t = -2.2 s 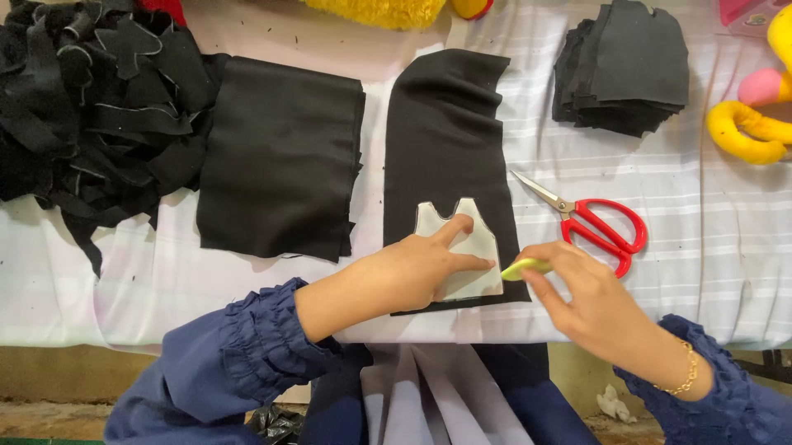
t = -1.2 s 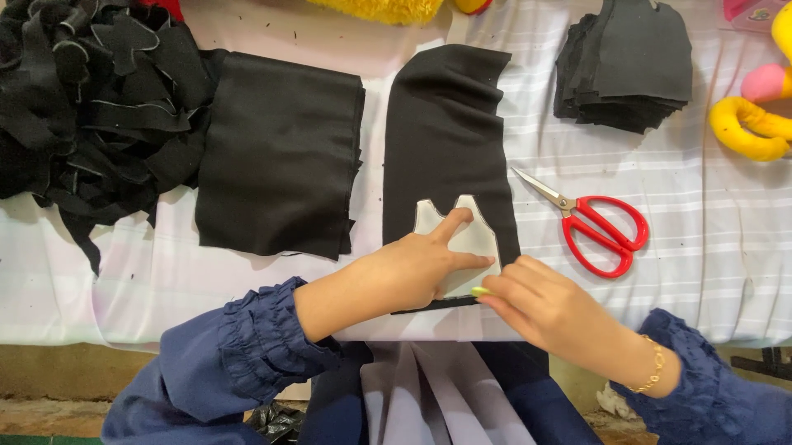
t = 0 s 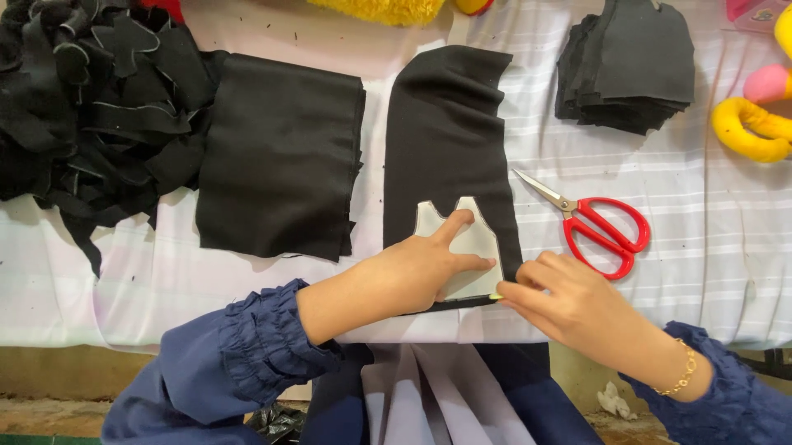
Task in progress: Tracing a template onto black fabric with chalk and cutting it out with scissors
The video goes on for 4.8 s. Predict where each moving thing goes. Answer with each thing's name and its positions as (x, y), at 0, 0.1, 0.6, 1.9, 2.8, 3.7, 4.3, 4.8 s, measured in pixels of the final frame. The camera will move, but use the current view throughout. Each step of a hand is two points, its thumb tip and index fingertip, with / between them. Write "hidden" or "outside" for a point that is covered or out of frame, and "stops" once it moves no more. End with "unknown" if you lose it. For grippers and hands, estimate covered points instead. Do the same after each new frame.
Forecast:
yellow-green tailor's chalk: (496, 297) (494, 298) (529, 279) (526, 282) (494, 269) stops
left hand: (428, 283)/(490, 267) (427, 281)/(489, 267) (429, 296)/(479, 270) (426, 295)/(479, 270) (458, 308)/(480, 269) (478, 307)/(481, 267) (496, 312)/(482, 263) (487, 302)/(481, 266)
right hand: (509, 294)/(510, 293) (507, 294)/(509, 295) (525, 275)/(525, 278) (514, 275)/(512, 272) (493, 265)/(474, 230) (493, 261)/(473, 230) (493, 262)/(487, 263) (495, 263)/(492, 266)

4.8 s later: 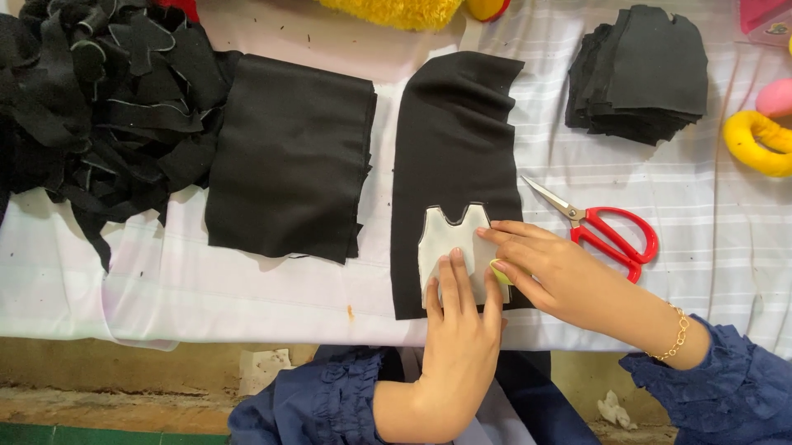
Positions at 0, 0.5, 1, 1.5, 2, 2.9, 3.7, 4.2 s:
yellow-green tailor's chalk: (501, 273) (501, 271) (506, 263) (506, 248) (506, 250) (435, 310) (421, 304) (414, 262)
left hand: (491, 308)/(486, 272) (500, 313)/(487, 270) (496, 306)/(488, 269) (486, 310)/(492, 266) (486, 308)/(492, 266) (497, 307)/(482, 297) (532, 308)/(482, 302) (530, 317)/(496, 271)
right hand: (501, 270)/(497, 273) (500, 267)/(498, 272) (503, 257)/(481, 232) (508, 237)/(483, 236) (509, 240)/(484, 231) (470, 293)/(443, 305) (436, 281)/(442, 296) (441, 233)/(431, 256)

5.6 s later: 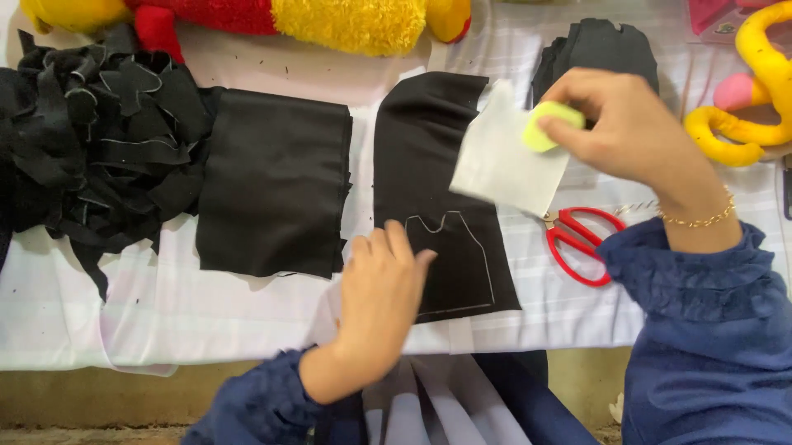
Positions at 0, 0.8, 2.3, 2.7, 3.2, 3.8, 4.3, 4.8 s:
yellow-green tailor's chalk: (551, 126) (509, 149) (501, 146) stops
black fabric piece with a rounded corner: (439, 195) (434, 195) (419, 180) (433, 186) (406, 156) (416, 173) (410, 165) (417, 177)
red-handled scissors: (564, 229) (564, 229) (522, 198) (517, 198) (479, 252) (479, 241) (475, 252) (479, 251)
left hand: (432, 255)/(397, 249) (444, 237)/(430, 177) (414, 152)/(413, 114) (461, 201)/(460, 168) (426, 169)/(409, 111) (450, 193)/(427, 133) (426, 176)/(410, 127) (445, 195)/(433, 134)
right hand: (547, 123)/(546, 126) (518, 142)/(517, 133) (490, 215)/(488, 177) (478, 210)/(498, 184) (471, 260)/(443, 266) (479, 242)/(445, 252) (484, 257)/(441, 264) (479, 261)/(448, 264)

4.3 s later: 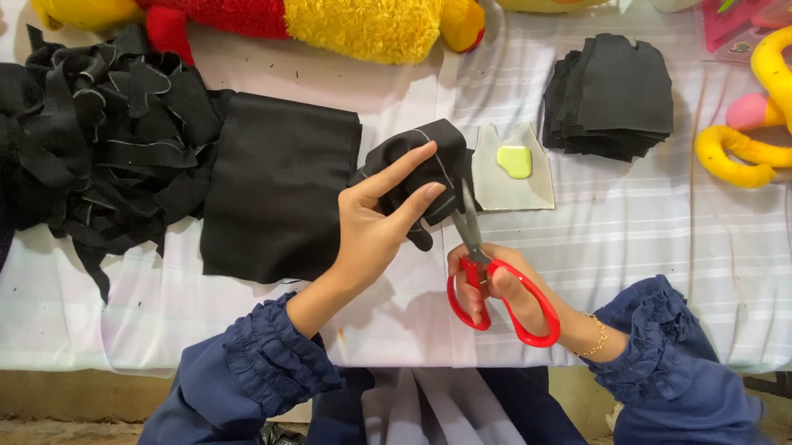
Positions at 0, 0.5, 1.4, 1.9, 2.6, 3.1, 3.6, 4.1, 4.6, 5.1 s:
black fabric piece with a rounded corner: (421, 176) (428, 187) (428, 185) (427, 182) (441, 202) (442, 202) (443, 203) (426, 200) (436, 207) (434, 207)
red-handled scissors: (484, 266) (489, 266) (491, 265) (488, 271) (498, 263) (499, 262) (499, 261) (498, 266) (502, 265) (505, 266)
left hand: (438, 188)/(423, 139) (457, 209)/(447, 147) (454, 207)/(432, 132) (451, 206)/(427, 130) (473, 240)/(456, 148) (473, 238)/(459, 154) (473, 241)/(460, 155) (447, 204)/(452, 158) (463, 224)/(464, 164) (461, 224)/(461, 160)
right hand: (494, 273)/(449, 276) (490, 278)/(455, 276) (488, 264)/(463, 280) (502, 280)/(453, 285) (502, 269)/(481, 298) (501, 257)/(495, 296) (491, 253)/(505, 295) (507, 276)/(472, 288) (500, 269)/(478, 284) (497, 263)/(483, 284)

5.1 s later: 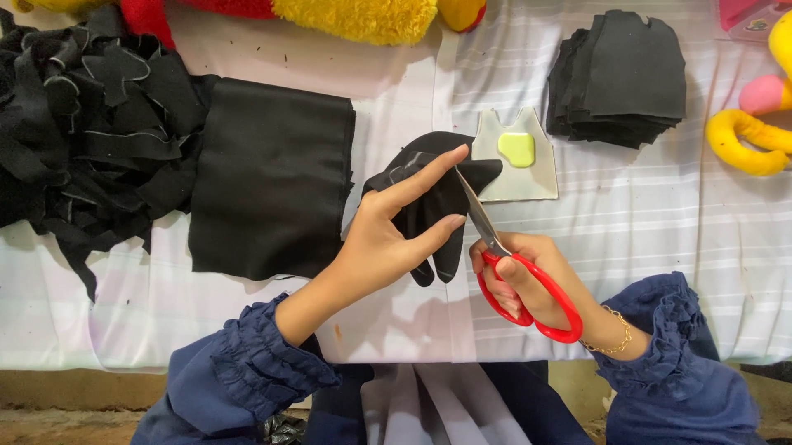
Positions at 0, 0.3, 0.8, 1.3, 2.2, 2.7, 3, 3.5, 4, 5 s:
black fabric piece with a rounded corner: (431, 201) (429, 201) (427, 177) (439, 193) (449, 200) (429, 183) (432, 195) (437, 204) stops
red-handled scissors: (505, 261) (503, 259) (502, 261) (505, 263) (511, 260) (507, 260) (516, 265) stops
left hand: (459, 219)/(459, 150) (460, 217)/(458, 148) (434, 186)/(421, 127) (456, 213)/(449, 149) (475, 239)/(462, 166) (444, 203)/(436, 152) (442, 210)/(457, 160) (451, 232)/(469, 165) stops
right hand: (497, 260)/(482, 279) (494, 257)/(485, 280) (519, 271)/(483, 287) (528, 282)/(480, 289) (513, 264)/(512, 300) (522, 275)/(474, 279) (530, 284)/(492, 289) (523, 302)/(485, 293) (516, 297)/(488, 295) (500, 284)/(494, 294)

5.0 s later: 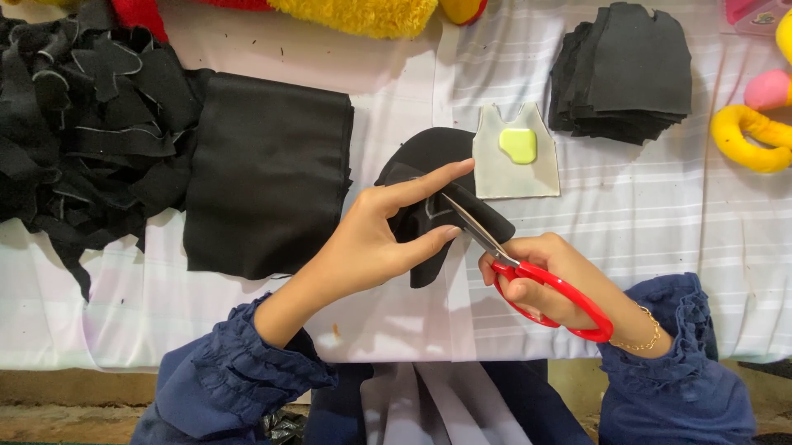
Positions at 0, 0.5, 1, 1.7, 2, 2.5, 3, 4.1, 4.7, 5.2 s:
red-handled scissors: (521, 269) (544, 283) (542, 292) (544, 294) (544, 293) (545, 282) (542, 289) (542, 281) (534, 284) (521, 282)
left hand: (456, 231)/(470, 164) (453, 256)/(473, 220) (454, 290)/(488, 244) (454, 292)/(488, 245) (454, 286)/(486, 237) (453, 249)/(480, 207) (447, 266)/(477, 235) (454, 248)/(476, 202) (463, 259)/(489, 213) (462, 260)/(485, 208)
right hand: (502, 285)/(495, 294) (554, 332)/(509, 305) (539, 344)/(517, 312) (533, 342)/(524, 315) (531, 338)/(528, 316) (533, 320)/(529, 310) (554, 340)/(519, 309) (538, 324)/(526, 306) (572, 339)/(510, 306) (534, 330)/(498, 305)

